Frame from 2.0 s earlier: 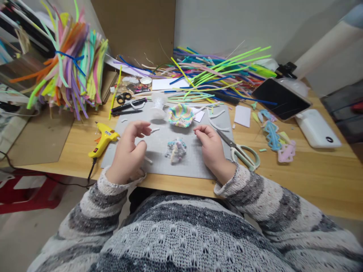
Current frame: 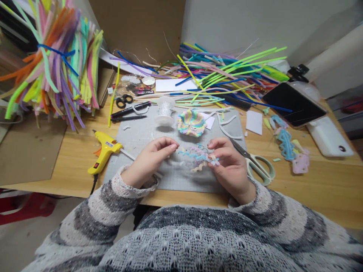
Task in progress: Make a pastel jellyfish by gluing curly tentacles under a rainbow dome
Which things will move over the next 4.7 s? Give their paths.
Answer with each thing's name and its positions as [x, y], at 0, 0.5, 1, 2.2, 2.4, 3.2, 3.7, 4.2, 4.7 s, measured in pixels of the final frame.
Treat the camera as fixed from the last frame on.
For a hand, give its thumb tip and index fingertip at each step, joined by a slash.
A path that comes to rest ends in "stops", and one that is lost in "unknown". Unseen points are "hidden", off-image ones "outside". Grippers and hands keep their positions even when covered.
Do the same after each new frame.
bunch of curly pastel pipe-cleaner tentacles: [196, 157] [198, 159] [198, 161] [191, 178] [196, 165] [192, 159] [195, 160] stops
left hand: [177, 146]/[177, 147] [182, 155]/[180, 154] [183, 157]/[180, 157] [182, 156]/[185, 154] [176, 149]/[177, 148] [174, 144]/[175, 142] [171, 139]/[171, 138] [167, 140]/[169, 132] [171, 142]/[172, 137]
right hand: [208, 161]/[209, 159] [207, 169]/[208, 167] [208, 172]/[208, 169] [201, 194]/[201, 199] [204, 171]/[204, 169] [196, 156]/[198, 151] [220, 158]/[210, 137] [231, 138]/[215, 137] [231, 138]/[212, 142]

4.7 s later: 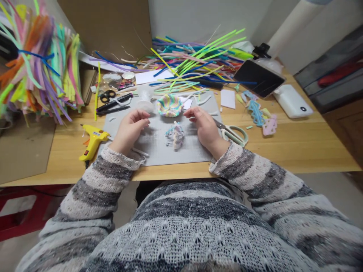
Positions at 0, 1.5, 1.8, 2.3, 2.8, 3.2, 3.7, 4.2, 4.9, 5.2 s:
bunch of curly pastel pipe-cleaner tentacles: [175, 135] [173, 135] [174, 134] [180, 127] [178, 127] [179, 127] [180, 127] [179, 127] [187, 125] [186, 126]
left hand: [150, 122]/[150, 117] [162, 131]/[162, 129] [163, 130]/[162, 129] [166, 129]/[164, 129] [166, 129]/[166, 130] [166, 132]/[165, 133] [165, 133]/[164, 135] [162, 125]/[162, 127] [178, 138]/[175, 137] [177, 137]/[174, 137]
right hand: [195, 107]/[185, 116] [174, 128]/[177, 125] [176, 128]/[178, 125] [184, 120]/[186, 118] [183, 122]/[185, 119] [183, 121]/[185, 120] [185, 120]/[186, 119] [185, 120]/[188, 118] [195, 114]/[197, 113] [194, 114]/[198, 115]

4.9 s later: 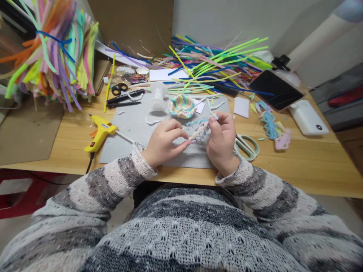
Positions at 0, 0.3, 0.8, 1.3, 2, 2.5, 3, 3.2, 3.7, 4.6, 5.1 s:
bunch of curly pastel pipe-cleaner tentacles: [200, 129] [199, 130] [197, 129] [197, 129] [193, 130] [185, 136] stops
left hand: [191, 141]/[187, 139] [189, 140]/[186, 140] [186, 136]/[184, 137] [186, 137]/[181, 139] [186, 138]/[181, 136] [164, 119]/[165, 118] [165, 120]/[166, 119] [165, 120]/[166, 119] [165, 120]/[166, 119] [169, 116]/[167, 129] [172, 119]/[170, 130]
right hand: [213, 119]/[214, 118] [211, 119]/[214, 120] [207, 122]/[213, 122] [208, 122]/[213, 122] [201, 123]/[207, 124] [189, 130]/[192, 129] [189, 131]/[192, 122] [190, 131]/[193, 120] [220, 116]/[215, 110] [192, 128]/[193, 119] [188, 126]/[191, 124]

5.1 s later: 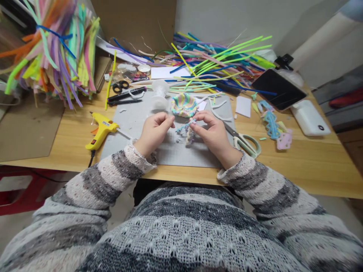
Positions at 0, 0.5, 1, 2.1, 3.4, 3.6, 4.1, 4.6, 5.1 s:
bunch of curly pastel pipe-cleaner tentacles: [186, 132] [198, 124] [194, 124] [185, 131] [185, 132] [185, 132] [187, 131] [183, 135] [187, 132]
left hand: [174, 117]/[172, 129] [191, 138]/[187, 132] [181, 127]/[181, 127] [181, 129]/[180, 125] [180, 127]/[179, 128] [179, 126]/[178, 128] [182, 132]/[182, 123] [185, 139]/[186, 129] [182, 138]/[182, 129]
right hand: [190, 125]/[193, 123] [211, 112]/[209, 110] [206, 116]/[209, 112] [190, 130]/[190, 131] [190, 131]/[190, 131] [190, 130]/[190, 131] [191, 129]/[190, 130] [189, 134]/[185, 131] [192, 129]/[192, 121]

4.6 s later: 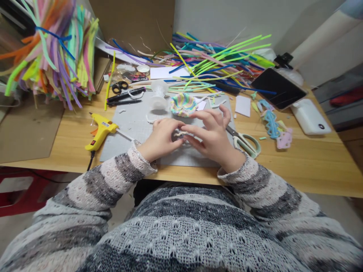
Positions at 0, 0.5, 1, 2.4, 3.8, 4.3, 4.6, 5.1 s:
bunch of curly pastel pipe-cleaner tentacles: [183, 135] [186, 132] [190, 132] stops
left hand: [184, 139]/[185, 129] [181, 138]/[181, 129] [177, 123]/[174, 112] [173, 119]/[173, 113] [173, 125]/[177, 124] [171, 119]/[164, 124] [151, 101]/[153, 128] [156, 111]/[155, 129]
right hand: [188, 134]/[184, 131] [191, 129]/[192, 121] [195, 123]/[194, 121] [207, 118]/[203, 107] [203, 125]/[198, 110] [221, 107]/[213, 105] [218, 106]/[209, 109] [214, 107]/[211, 118]

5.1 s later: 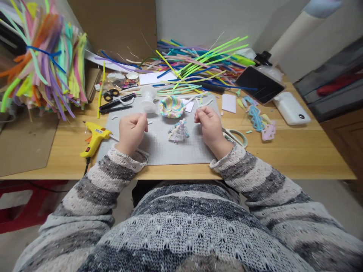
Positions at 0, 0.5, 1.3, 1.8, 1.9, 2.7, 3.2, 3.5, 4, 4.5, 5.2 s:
bunch of curly pastel pipe-cleaner tentacles: [179, 131] [177, 133] [176, 147] [176, 144] [176, 144] [176, 145] [181, 143] [177, 124] [180, 123] [194, 99] [203, 94]
left hand: [145, 116]/[145, 132] [146, 115]/[147, 131] [174, 133]/[179, 127] [172, 125]/[174, 124] [171, 126]/[172, 125] [172, 127]/[173, 126] [169, 126]/[167, 128] [169, 121]/[169, 125] [172, 125]/[173, 129] [104, 129]/[92, 119] unknown
right hand: [197, 108]/[197, 118] [180, 126]/[182, 122] [176, 137]/[168, 131] [172, 127]/[169, 130] [172, 126]/[169, 130] [170, 128]/[169, 131] [173, 123]/[174, 130] [172, 125]/[174, 119] [172, 127]/[174, 123] [193, 105]/[189, 110] [196, 103]/[200, 112]

